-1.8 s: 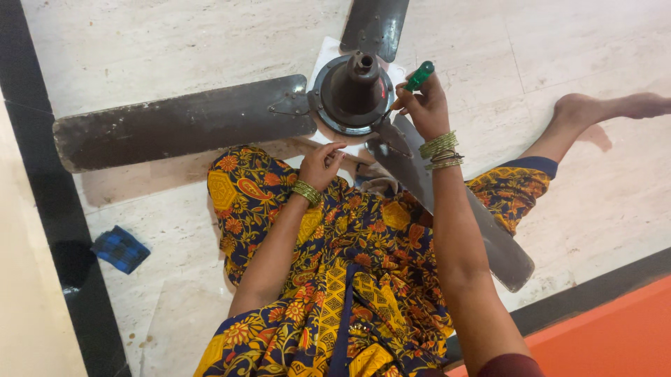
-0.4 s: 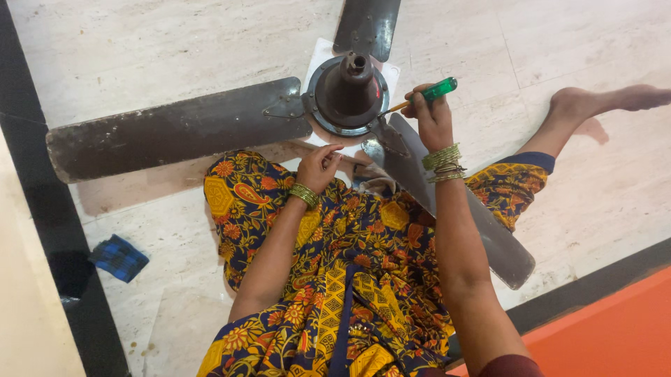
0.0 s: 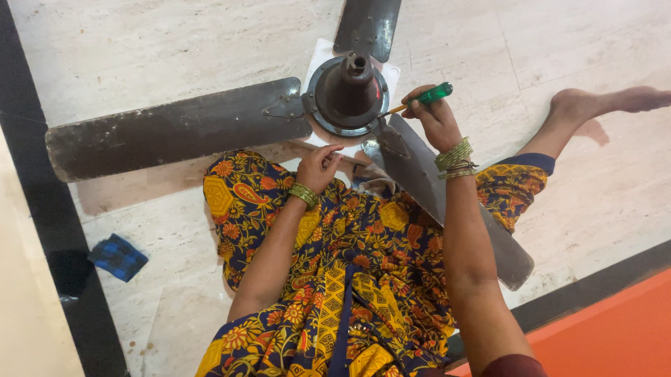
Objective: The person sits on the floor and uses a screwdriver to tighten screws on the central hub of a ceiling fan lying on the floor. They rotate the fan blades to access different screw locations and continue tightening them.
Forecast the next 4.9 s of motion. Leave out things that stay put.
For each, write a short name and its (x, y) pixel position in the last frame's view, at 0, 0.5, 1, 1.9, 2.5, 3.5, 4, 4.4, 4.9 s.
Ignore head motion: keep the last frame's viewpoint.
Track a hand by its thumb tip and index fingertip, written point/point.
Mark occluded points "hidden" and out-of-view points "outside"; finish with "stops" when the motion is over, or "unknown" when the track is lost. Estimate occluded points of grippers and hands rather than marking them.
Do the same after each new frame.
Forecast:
green-handled screwdriver: (423, 99) (417, 100) (405, 92) (408, 91) (411, 95) (418, 93) stops
left hand: (341, 158)/(341, 146) (345, 156)/(347, 144) (396, 114)/(379, 85) (407, 100)/(404, 72) (322, 165)/(323, 149) (335, 159)/(334, 146) stops
right hand: (415, 102)/(412, 99) (404, 106)/(407, 98) (393, 101)/(398, 95) (416, 84)/(411, 69) (423, 79)/(414, 68) (432, 71)/(423, 64) (428, 70)/(423, 62) (426, 73)/(422, 65) (426, 76)/(420, 63)

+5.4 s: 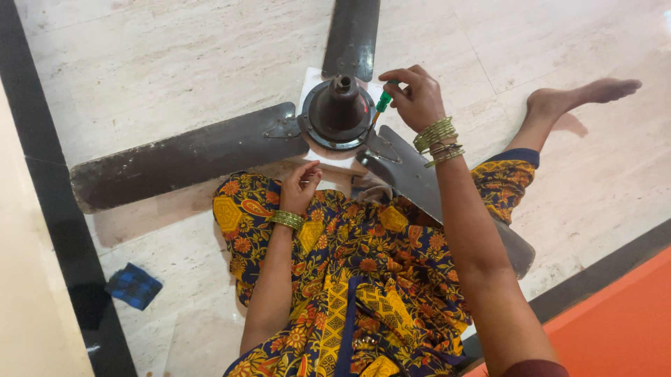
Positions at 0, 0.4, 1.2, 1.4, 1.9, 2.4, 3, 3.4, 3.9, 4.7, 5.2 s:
green-handled screwdriver: (383, 104) (383, 104) (380, 104) (379, 104) (380, 104) (378, 102) (377, 101) (379, 100) (377, 102) (375, 109) (377, 159)
right hand: (388, 89)/(384, 80) (388, 91)/(384, 84) (382, 90)/(378, 83) (387, 88)/(380, 81) (382, 87)/(381, 82) (382, 85)/(376, 78) (386, 90)/(378, 74) (379, 85)/(376, 71) (376, 84)/(378, 75) (379, 98)/(378, 82) (388, 143)/(387, 127)

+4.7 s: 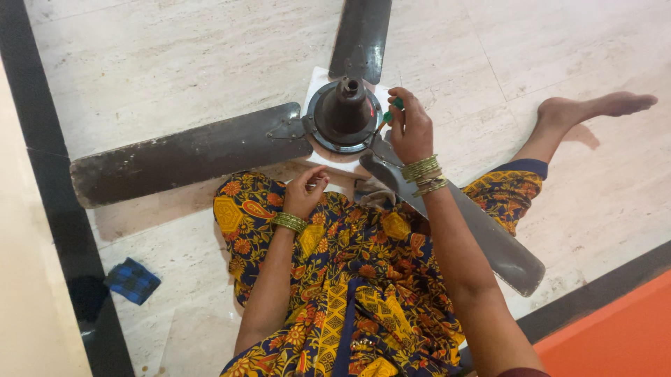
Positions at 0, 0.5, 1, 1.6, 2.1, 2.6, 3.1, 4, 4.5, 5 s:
green-handled screwdriver: (388, 117) (388, 168) (353, 189) (288, 163) (285, 149) (361, 214) (408, 223) (430, 120) stops
dark brown three-blade ceiling fan: (344, 117) (344, 117) (344, 117) (345, 120) (346, 110) (359, 115) stops
left hand: (327, 180)/(325, 168) (333, 185)/(330, 167) (348, 202)/(350, 188) (295, 167)/(297, 158) (289, 152)/(292, 145) (359, 223)/(361, 207) (346, 222)/(342, 201) (315, 236)/(308, 216) (366, 219)/(357, 197) (351, 204)/(351, 187)
right hand: (393, 106)/(393, 90) (400, 154)/(400, 137) (362, 193)/(373, 169) (392, 209)/(397, 183) (403, 183)/(401, 164) (370, 214)/(376, 195) (421, 222)/(435, 205) (435, 116)/(452, 101) (432, 108)/(451, 94) (429, 109)/(449, 94)

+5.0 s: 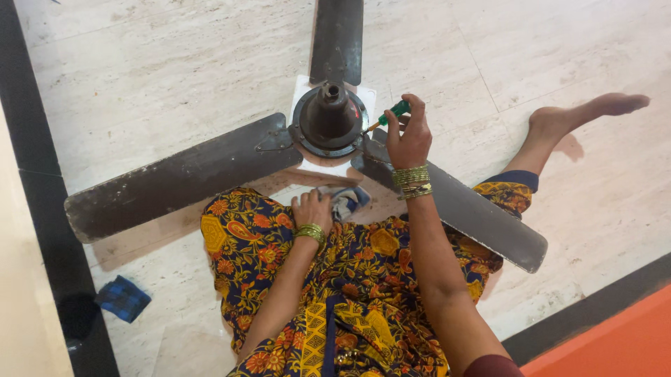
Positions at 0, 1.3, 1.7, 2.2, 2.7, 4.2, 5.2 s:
green-handled screwdriver: (387, 117) (380, 114) (380, 112) (376, 110) (374, 110) (372, 110) (390, 111)
left hand: (328, 210)/(328, 193) (341, 222)/(321, 191) (343, 221)/(320, 191) (342, 221)/(321, 191) (343, 220)/(321, 189) (341, 212)/(322, 185) (343, 195)/(334, 185)
right hand: (387, 110)/(404, 95) (381, 103)/(396, 83) (385, 100)/(401, 79) (378, 99)/(394, 74) (378, 100)/(382, 81) (379, 88)/(389, 86) (397, 95)/(409, 92)

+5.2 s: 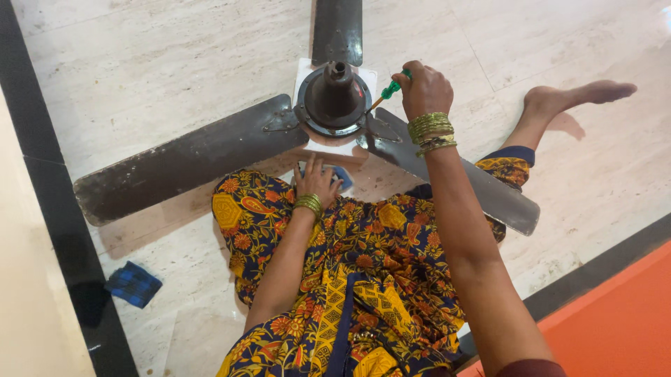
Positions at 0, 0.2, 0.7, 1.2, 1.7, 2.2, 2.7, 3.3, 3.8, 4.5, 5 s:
left hand: (342, 180)/(332, 172) (337, 174)/(332, 167) stops
right hand: (395, 75)/(407, 72) (396, 77)/(398, 70) (390, 73)/(390, 72) (394, 79)/(390, 69) (384, 75)/(384, 70) (386, 72)/(386, 65) (387, 71)/(384, 67) (389, 72)/(387, 66) (388, 70)/(386, 65) (387, 70)/(387, 63) (382, 68)/(386, 64)

